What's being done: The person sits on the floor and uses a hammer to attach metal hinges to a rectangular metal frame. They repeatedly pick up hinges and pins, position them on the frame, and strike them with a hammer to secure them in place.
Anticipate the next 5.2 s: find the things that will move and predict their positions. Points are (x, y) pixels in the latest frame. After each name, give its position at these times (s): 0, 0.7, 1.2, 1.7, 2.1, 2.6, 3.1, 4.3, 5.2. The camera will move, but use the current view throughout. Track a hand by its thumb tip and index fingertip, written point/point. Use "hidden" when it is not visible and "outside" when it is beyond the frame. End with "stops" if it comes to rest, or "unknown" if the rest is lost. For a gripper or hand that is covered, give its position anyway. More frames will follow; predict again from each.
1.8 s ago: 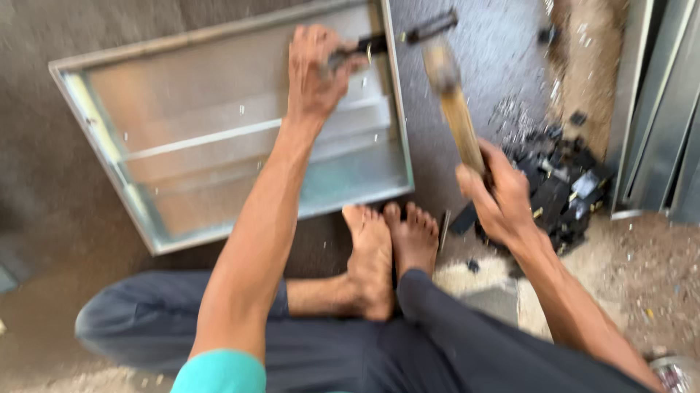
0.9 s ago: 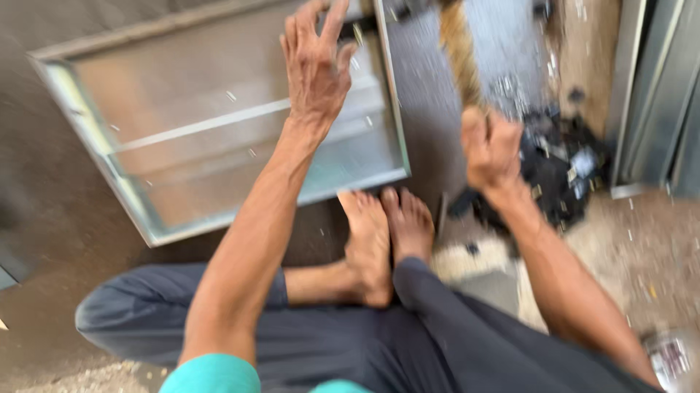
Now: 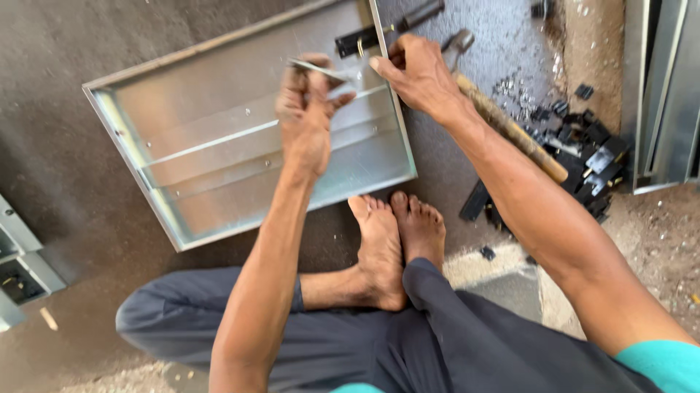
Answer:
wooden-handled hammer: (494, 115) (469, 98) (630, 82) (449, 64) (497, 104) (470, 113) (425, 54) (493, 154) (493, 154)
thick dark cylindrical punch: (420, 15) (420, 15) (420, 15) (420, 15) outside (348, 5) (354, 6) (512, 126) hidden
thin steel punch: (319, 70) (338, 7) (357, 16) (331, 7) (480, 165) stops
left hand: (323, 71)/(330, 57) (348, 19)/(343, 1) (361, 28)/(360, 5) (353, 14)/(356, 7) outside (348, 18)/outside (356, 25)/outside (327, 167)/(315, 162) (337, 189)/(316, 197)
right hand: (374, 60)/(394, 61) (478, 141)/(511, 124) (552, 123)/(523, 120) (467, 118)/(475, 149) (505, 157)/(501, 185) (483, 152)/(484, 181) (447, 113)/(455, 140) (516, 97)/(525, 94) (484, 146)/(499, 127)

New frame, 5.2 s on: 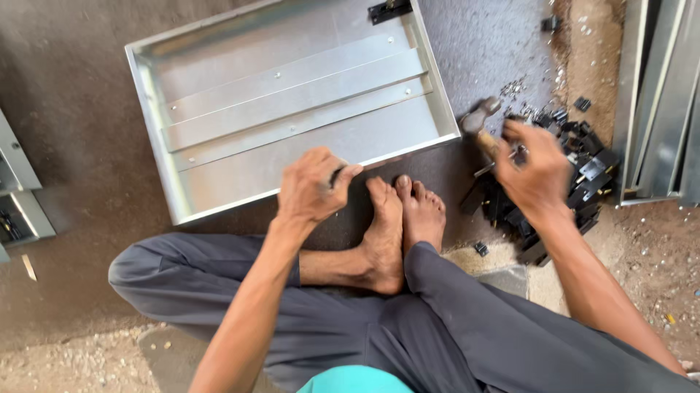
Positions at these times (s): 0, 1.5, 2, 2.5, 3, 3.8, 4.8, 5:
wooden-handled hammer: (494, 150) (445, 83) (431, 84) (426, 80) (431, 95) hidden (509, 69) (509, 69)
rectangular sheet-metal frame: (291, 104) (297, 110) (305, 109) (307, 109) (310, 108) (305, 98) (332, 65) (328, 18)
left hand: (362, 165)/(338, 173) (379, 18)/(367, 9) (377, 24)/(362, 9) unknown
right hand: (496, 144)/(512, 127) (458, 130)/(464, 158) (453, 132)/(454, 155) (448, 132)/(453, 148) (459, 131)/(459, 157) (460, 117)/(458, 134) (415, 146)/(429, 114) (420, 151)/(438, 122)

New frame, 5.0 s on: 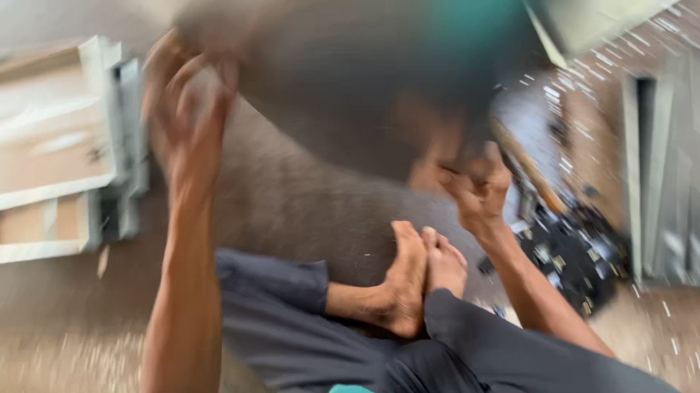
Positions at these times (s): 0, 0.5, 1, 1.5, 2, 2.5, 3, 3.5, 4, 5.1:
wooden-handled hammer: (527, 166) (527, 166) (527, 166) (527, 166) (527, 166) (527, 166) (527, 166) (527, 166) (510, 120) (471, 145)
rectangular sheet-metal frame: (366, 71) (321, 112) stops
black hinge with brass pin: hidden hidden (443, 151) (411, 133) (417, 124) (420, 125) (414, 125) (422, 113) (434, 110) (425, 114)
left hand: (250, 95)/(193, 45) (352, 196)/(348, 202) (411, 184)/(417, 160) (385, 162)/(386, 141) (391, 157)/(391, 147) (393, 157)/(390, 145) (394, 156)/(392, 147) (410, 145)/(407, 135) stops
right hand: (431, 177)/(446, 154) (511, 209)/(524, 200) (494, 172)/(503, 163) (504, 161)/(504, 159) (489, 170)/(496, 162) (496, 172)/(495, 168) (430, 134)/(433, 135) (428, 141)/(438, 150) (511, 138)/(531, 133) (482, 198)/(486, 214)

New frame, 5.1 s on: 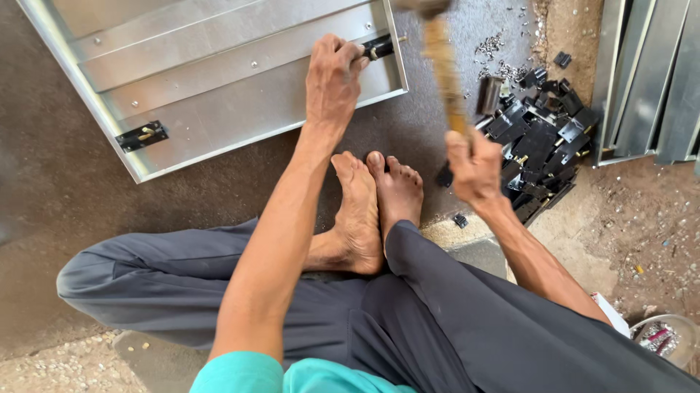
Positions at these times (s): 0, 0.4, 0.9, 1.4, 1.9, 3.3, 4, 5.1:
wooden-handled hammer: (445, 71) (540, 68) (492, 111) (465, 99) (554, 119) (465, 86) (536, 167) (563, 164)
rectangular sheet-metal frame: (219, 38) (219, 38) (219, 38) (219, 38) (219, 38) (219, 38) (219, 38) (245, 28)
black hinge with brass pin: (377, 48) (387, 23) stops
thick dark cylindrical punch: (489, 95) (489, 95) (489, 95) (489, 95) (489, 95) (388, 21) (411, 85) (439, 192)
thin steel punch: hidden hidden (376, 26) (387, 45) (401, 49) hidden (483, 183) (483, 183)
left hand: (366, 61)/(361, 54) (453, 136)/(460, 127) (378, 30)/(385, 11) (379, 41)/(385, 25) (407, 70)/(401, 55) (386, 39)/(390, 16) (391, 75)/(386, 47) (356, 109)/(342, 103)
right hand: (458, 136)/(460, 151) (525, 127)/(515, 141) (495, 161)/(485, 177) (489, 154)/(491, 157) (534, 176)/(522, 195) (479, 136)/(474, 155) (530, 203)/(550, 214) (511, 64)/(514, 64)

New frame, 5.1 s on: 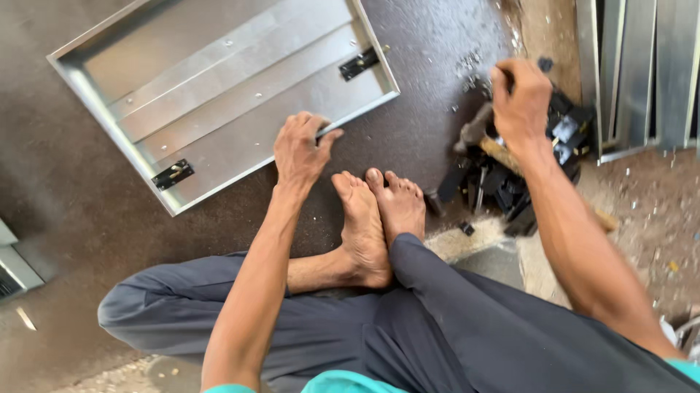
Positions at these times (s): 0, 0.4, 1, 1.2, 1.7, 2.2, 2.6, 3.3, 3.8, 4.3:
wooden-handled hammer: (512, 162) (512, 162) (509, 156) (473, 133) (377, 110) (390, 103) (398, 107) (399, 88) (446, 52) (583, 67)
rectangular sheet-metal frame: (227, 74) (151, 93) (222, 82) (227, 84) (228, 85) (228, 82) (228, 79) stops
left hand: (338, 132)/(324, 128) (309, 68)/(280, 64) (342, 121)/(325, 117) (342, 122)/(327, 119) (343, 123)/(331, 116) (344, 123)/(332, 116) (344, 123)/(332, 115) (344, 85)/(331, 78) (348, 41)/(328, 32) (349, 37)/(331, 25)
right hand: (488, 73)/(492, 73) (355, 73)/(354, 51) (527, 183)/(557, 173) (506, 180)/(516, 167) (427, 149)/(435, 167) (433, 151)/(443, 172) (436, 148)/(444, 170) (443, 140)/(444, 163) (462, 135)/(459, 150) (454, 128)/(448, 145)

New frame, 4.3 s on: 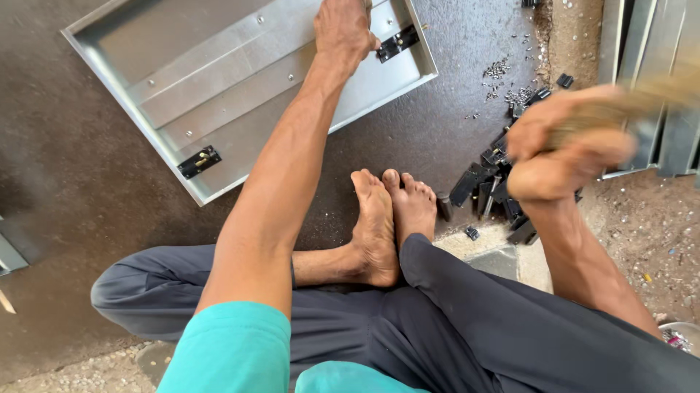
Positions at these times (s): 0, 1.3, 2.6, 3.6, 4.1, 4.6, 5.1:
wooden-handled hammer: (634, 100) hidden (377, 196) (481, 186) (511, 225) stops
rectangular sheet-metal frame: (254, 60) (205, 108) outside hidden hidden hidden hidden
rectangular sheet-metal frame: hidden outside outside (238, 131) stops
black hinge with brass pin: hidden hidden hidden hidden hidden (411, 132) (315, 168)
left hand: (378, 42)/(363, 28) (224, 180)/(229, 172) outside (353, 170)/(330, 165) (400, 162)/(389, 166) (421, 152)/(422, 133) (325, 179)/(311, 156)
right hand: (486, 141)/(473, 157) (330, 193)/(309, 179) outside (446, 154)/(445, 135) (501, 167)/(548, 125) (473, 198)/(489, 168) (498, 122)/(504, 113)

